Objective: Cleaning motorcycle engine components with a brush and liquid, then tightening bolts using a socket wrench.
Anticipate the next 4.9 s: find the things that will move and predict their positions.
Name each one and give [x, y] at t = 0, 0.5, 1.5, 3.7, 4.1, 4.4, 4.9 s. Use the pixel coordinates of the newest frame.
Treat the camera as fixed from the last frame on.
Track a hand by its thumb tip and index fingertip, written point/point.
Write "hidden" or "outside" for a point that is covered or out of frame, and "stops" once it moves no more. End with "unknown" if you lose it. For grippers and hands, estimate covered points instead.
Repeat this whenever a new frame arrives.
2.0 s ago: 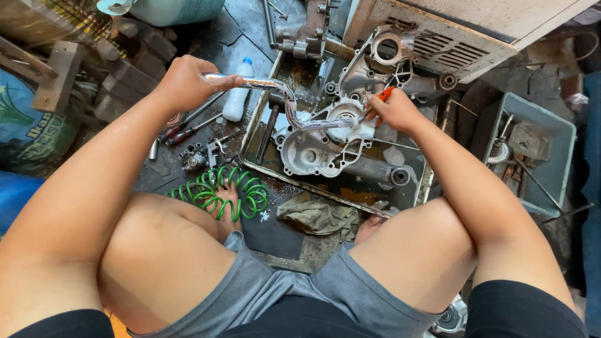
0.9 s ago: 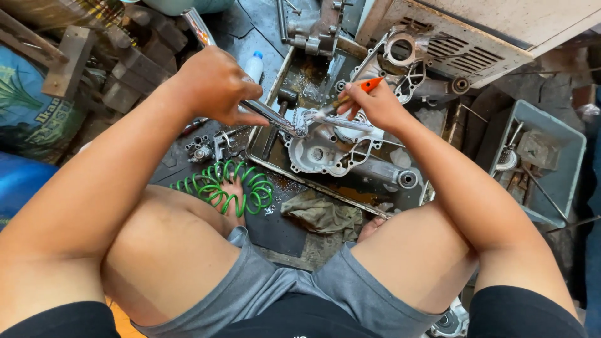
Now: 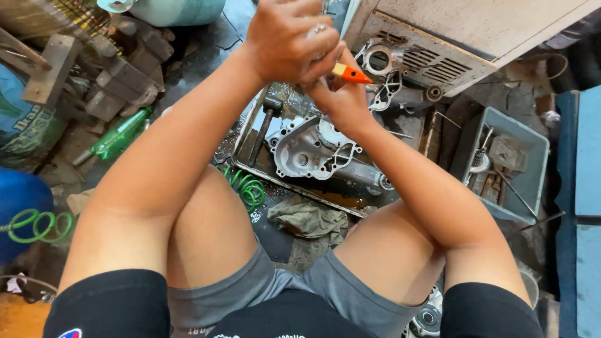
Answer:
chrome motorcycle handlebar: [319, 38] [444, 93] [380, 43] hidden [304, 58] stops
orange-handled brush: [344, 72] [496, 68] [407, 82] [397, 96] [365, 84] [352, 100] [352, 101]
left hand: [344, 42]/[319, 44] [371, 115]/[384, 78] [341, 41]/[350, 27] unknown
right hand: [303, 78]/[318, 63] [477, 40]/[468, 70] [392, 85]/[385, 88] [402, 73]/[405, 84] [365, 72]/[356, 84] [350, 87]/[345, 99] [348, 95]/[344, 106]

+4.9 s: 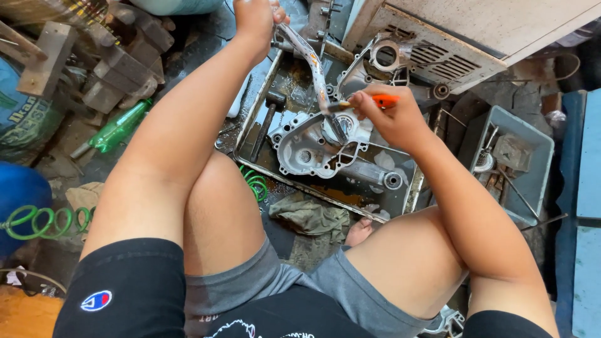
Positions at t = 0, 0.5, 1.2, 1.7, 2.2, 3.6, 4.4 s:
orange-handled brush: [362, 102] [380, 106] [369, 114] [374, 111] [363, 136] [362, 140] [375, 109]
right hand: [358, 96]/[353, 106] [380, 94]/[374, 108] [366, 107]/[360, 118] [370, 108]/[363, 114] [354, 136]/[352, 131] [359, 137]/[356, 144] [368, 104]/[368, 121]

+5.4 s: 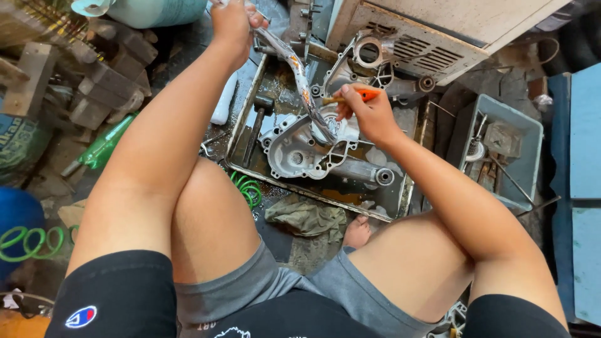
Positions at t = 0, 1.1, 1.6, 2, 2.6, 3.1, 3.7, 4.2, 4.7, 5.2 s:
chrome motorcycle handlebar: [289, 55] [288, 57] [289, 57] [289, 58] [288, 56] [288, 56] [286, 56] [285, 57] [282, 57] [267, 57]
orange-handled brush: [346, 98] [340, 90] [333, 110] [342, 112] [340, 117] [328, 125] [342, 125] [326, 130] [315, 133] [305, 134]
left hand: outside/[239, 7] outside/[247, 6] outside/[246, 6] outside/[244, 3] outside/[243, 8] outside/[244, 5] outside outside/[245, 10] outside outside
right hand: [343, 91]/[334, 101] [336, 76]/[329, 92] [324, 113]/[320, 111] [334, 112]/[339, 123] [332, 118]/[336, 130] [324, 126]/[323, 126] [333, 126]/[337, 130] [315, 137]/[314, 135] [313, 139]/[312, 136] [307, 137]/[308, 134]

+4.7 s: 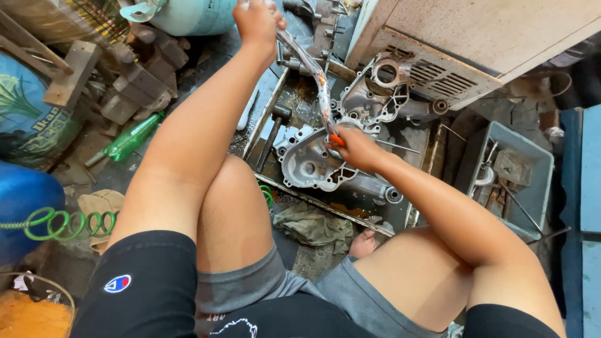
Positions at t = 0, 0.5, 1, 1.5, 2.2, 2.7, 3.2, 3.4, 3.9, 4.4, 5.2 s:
chrome motorcycle handlebar: [313, 68] [298, 66] [262, 65] [352, 56] [373, 46] [372, 53] [364, 55] stops
orange-handled brush: [335, 141] [325, 140] [303, 134] [380, 94] [444, 124] [443, 124] [388, 76] [388, 83] [401, 89] [390, 107] [371, 127]
left hand: outside/[254, 6] [243, 2]/[240, 6] [183, 9]/[181, 11] [310, 2]/[291, 35] [347, 15]/[339, 25] [354, 13]/[336, 37] [359, 28]/[342, 58] [364, 31]/[343, 60] [369, 34]/[349, 63] [366, 33]/[343, 63] [370, 39]/[344, 67]
right hand: [332, 146]/[331, 143] [326, 144]/[328, 141] [300, 132]/[303, 129] [364, 80]/[363, 86] [462, 95]/[433, 115] [455, 97]/[432, 116] [382, 75]/[375, 69] [385, 76]/[376, 76] [394, 87]/[386, 82] [385, 104]/[383, 101] [364, 124]/[362, 117]

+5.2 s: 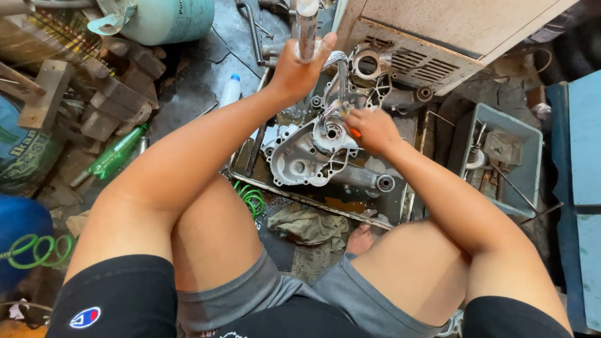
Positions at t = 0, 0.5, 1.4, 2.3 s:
chrome motorcycle handlebar: [334, 57] [336, 56] [331, 57] [320, 54]
orange-handled brush: [350, 125] [346, 124] [339, 131] [384, 84]
left hand: [334, 39]/[312, 68] [338, 41]/[311, 71] [333, 40]/[309, 71] [281, 34]/[271, 53]
right hand: [343, 122]/[341, 115] [338, 124]/[332, 119] [334, 131]/[330, 127] [388, 77]/[375, 79]

